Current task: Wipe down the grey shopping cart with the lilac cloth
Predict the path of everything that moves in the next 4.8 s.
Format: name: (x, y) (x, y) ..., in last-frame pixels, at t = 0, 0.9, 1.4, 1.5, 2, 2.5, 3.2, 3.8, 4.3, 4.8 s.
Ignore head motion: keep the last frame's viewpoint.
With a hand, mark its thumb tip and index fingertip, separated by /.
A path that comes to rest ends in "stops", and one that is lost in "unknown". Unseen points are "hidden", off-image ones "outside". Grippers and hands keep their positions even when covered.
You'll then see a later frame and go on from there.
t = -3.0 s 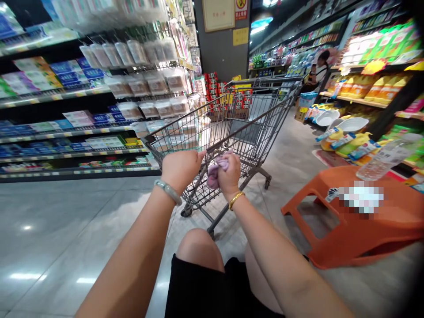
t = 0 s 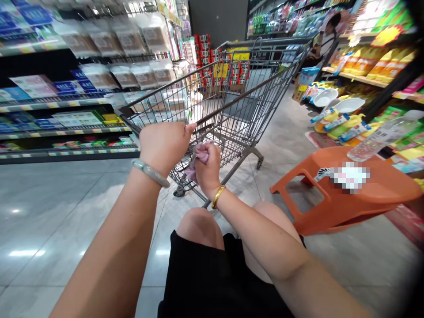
grey wire shopping cart: (213, 110) (225, 108) (226, 107) (228, 105) (244, 108) (253, 114) (235, 118) (236, 115) (236, 115) (247, 121)
lilac cloth: (198, 160) (220, 166) (219, 175) (227, 175) (248, 186) (290, 184) (242, 181) (274, 190) (269, 181) (278, 185)
left hand: (195, 124)/(182, 138) (209, 133)/(196, 148) (221, 151)/(201, 157) (230, 154)/(208, 159) (254, 160)/(227, 163) (283, 165)/(256, 163) (240, 157)/(217, 163) (232, 149)/(220, 152) (212, 145)/(196, 155) (245, 147)/(223, 154)
right hand: (204, 159)/(202, 153) (226, 158)/(228, 154) (232, 165)/(234, 160) (237, 164)/(241, 160) (256, 178)/(262, 175) (289, 180)/(297, 180) (230, 196)/(219, 198) (217, 187)/(213, 188) (213, 173)/(210, 173) (235, 179)/(233, 178)

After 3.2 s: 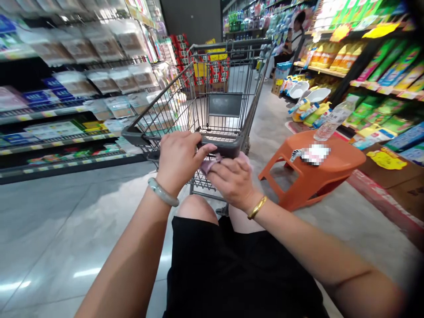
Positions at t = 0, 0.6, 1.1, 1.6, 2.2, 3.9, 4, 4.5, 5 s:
grey wire shopping cart: (207, 113) (207, 111) (208, 111) (217, 115) (225, 113) (205, 122) (206, 122) (195, 120) (179, 116)
lilac cloth: (220, 163) (243, 166) (239, 160) (248, 163) (243, 160) (203, 173) (203, 171) (190, 176) (176, 181)
left hand: (214, 143)/(198, 152) (207, 138)/(200, 143) (193, 137)/(180, 148) (218, 136)/(204, 145) (226, 137)/(211, 146) (176, 140)/(170, 151) (171, 141)/(166, 150) (137, 140)/(140, 150) (146, 148)/(157, 147)
right hand: (212, 177)/(203, 179) (200, 170)/(198, 173) (195, 159)/(194, 161) (215, 164)/(214, 163) (216, 169)/(213, 168) (175, 185)/(177, 185) (176, 185)/(178, 185) unknown

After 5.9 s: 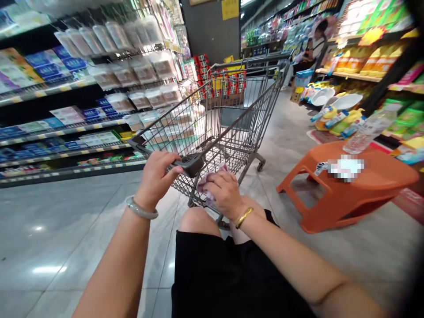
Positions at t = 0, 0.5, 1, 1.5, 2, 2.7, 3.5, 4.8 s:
grey wire shopping cart: (217, 126) (220, 129) (224, 124) (222, 125) (226, 127) (245, 124) (246, 127) (245, 128)
lilac cloth: (211, 182) (204, 196) (225, 190) (241, 175) (233, 166) (248, 159) (244, 159) (240, 178)
left hand: (185, 170)/(182, 165) (183, 180)/(179, 173) (207, 180)/(197, 172) (224, 162)/(233, 146) (192, 150)/(183, 164) (228, 145)/(226, 151) (208, 148)/(217, 152) (212, 149)/(213, 154)
right hand: (208, 189)/(204, 188) (208, 187)/(203, 182) (231, 187)/(229, 179) (247, 180)/(239, 176) (232, 158)/(227, 157) (248, 150)/(242, 146) (215, 169)/(211, 170) (220, 190)/(219, 190)

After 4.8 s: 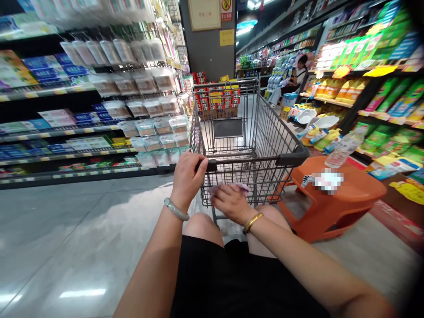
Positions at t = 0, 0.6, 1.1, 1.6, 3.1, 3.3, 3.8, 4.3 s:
grey wire shopping cart: (237, 141) (235, 144) (234, 144) (232, 145) (209, 146) (210, 144) (222, 139) (230, 140)
lilac cloth: (232, 188) (236, 190) (237, 194) hidden (204, 200) (209, 198) (229, 196) (240, 188)
left hand: (207, 159)/(207, 164) (206, 162)/(202, 165) (205, 163)/(200, 166) (202, 164)/(197, 167) (189, 169)/(185, 169) (187, 167)/(180, 173) (224, 162)/(215, 168) (204, 148)/(199, 165)

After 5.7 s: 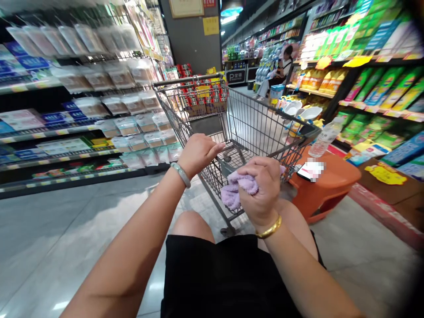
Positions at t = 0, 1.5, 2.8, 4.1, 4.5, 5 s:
grey wire shopping cart: (229, 137) (197, 152) (190, 155) (127, 159) (118, 159) (116, 152)
lilac cloth: (237, 188) (299, 210) (252, 219) (233, 172) (193, 165) (181, 147)
left hand: (226, 144)/(210, 158) (232, 164)/(223, 186) (222, 181)/(200, 186) (169, 161)/(169, 166) (160, 155)/(159, 162) (159, 145)/(159, 152)
right hand: (244, 180)/(239, 177) (230, 202)/(225, 200) (251, 209)/(248, 190) (230, 160)/(229, 152) (190, 153)/(191, 150) (182, 140)/(176, 132)

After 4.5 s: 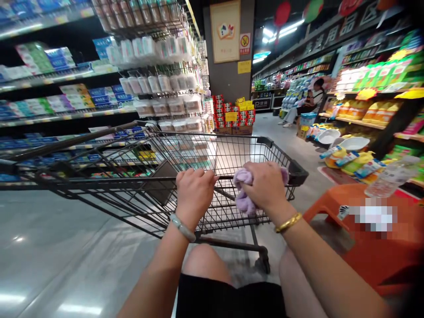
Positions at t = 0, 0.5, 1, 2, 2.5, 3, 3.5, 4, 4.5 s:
grey wire shopping cart: (182, 175) (180, 169) (181, 167) (189, 170) (190, 169) (199, 171) (204, 168) (202, 170) (185, 171)
lilac cloth: (244, 190) (232, 170) (222, 172) (231, 172) (232, 181) (242, 184) (247, 182) (233, 191) (216, 192)
left hand: (216, 176)/(212, 181) (213, 166)/(210, 172) (208, 165)/(211, 166) (215, 161)/(211, 166) (216, 160)/(213, 163) (238, 162)/(235, 157) (233, 157)/(233, 157) (232, 158)/(237, 154) (200, 162)/(201, 157)
right hand: (242, 178)/(243, 175) (234, 164)/(229, 156) (219, 177)/(219, 165) (213, 185)/(211, 185) (229, 186)/(227, 186) (238, 182)/(237, 185) (248, 180)/(247, 181) (227, 196)/(224, 195) (209, 201)/(204, 199)

